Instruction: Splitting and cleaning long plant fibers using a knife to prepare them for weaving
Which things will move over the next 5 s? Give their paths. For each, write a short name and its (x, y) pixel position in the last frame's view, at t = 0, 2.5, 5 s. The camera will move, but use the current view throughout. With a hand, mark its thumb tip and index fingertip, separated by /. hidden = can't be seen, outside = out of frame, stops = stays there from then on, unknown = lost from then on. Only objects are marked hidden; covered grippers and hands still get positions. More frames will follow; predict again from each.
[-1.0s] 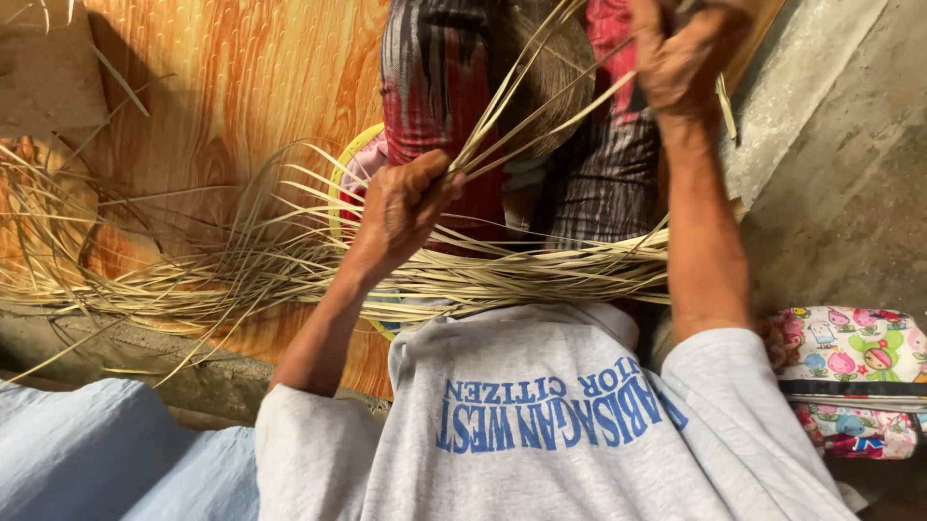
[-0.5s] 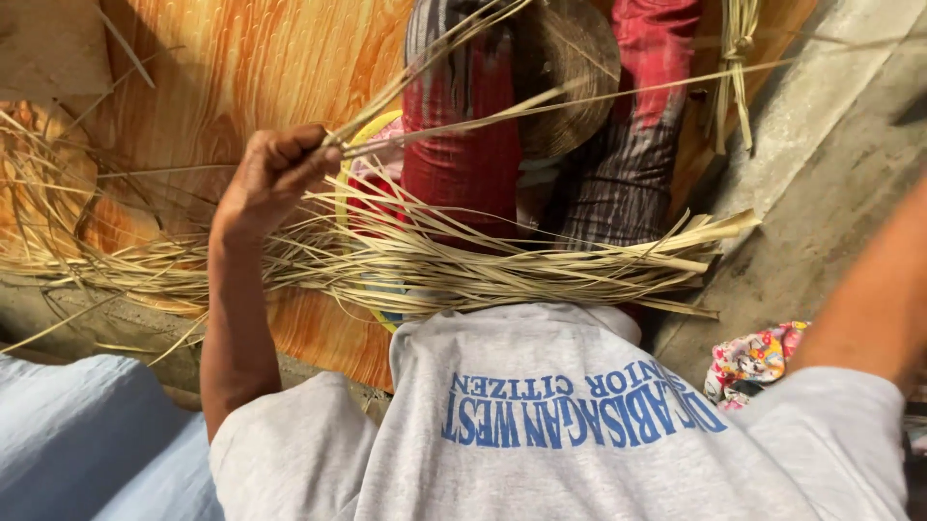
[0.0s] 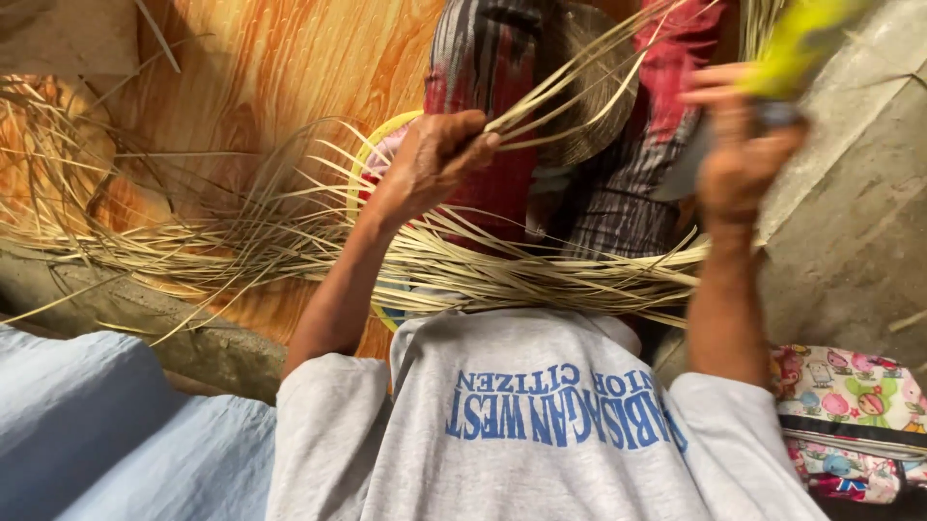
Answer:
knife with yellow-green handle: (753, 94) (864, 180) (868, 231)
small bunch of long plant fiber strips: (558, 90) (578, 66) (602, 66)
left hand: (495, 139)/(486, 160) (538, 128)/(552, 85) (566, 171)/(549, 142)
right hand: (750, 85)/(728, 88) outside/(908, 124) outside/(902, 183)

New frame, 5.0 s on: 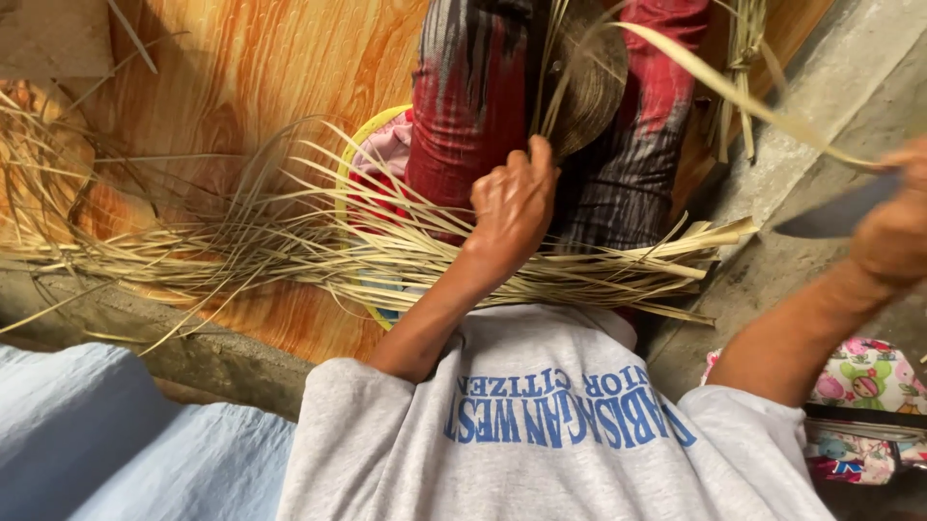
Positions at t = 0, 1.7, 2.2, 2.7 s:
knife with yellow-green handle: (852, 211) (630, 55) (718, 90) (834, 136)
small bunch of long plant fiber strips: (579, 58) (517, 139) (517, 155) (554, 121)
left hand: (548, 165)/(530, 137) (453, 190)/(430, 204) (407, 196)/(387, 218) (503, 160)/(489, 189)
right hand: outside/(883, 162) (599, 51)/(642, 68) unknown

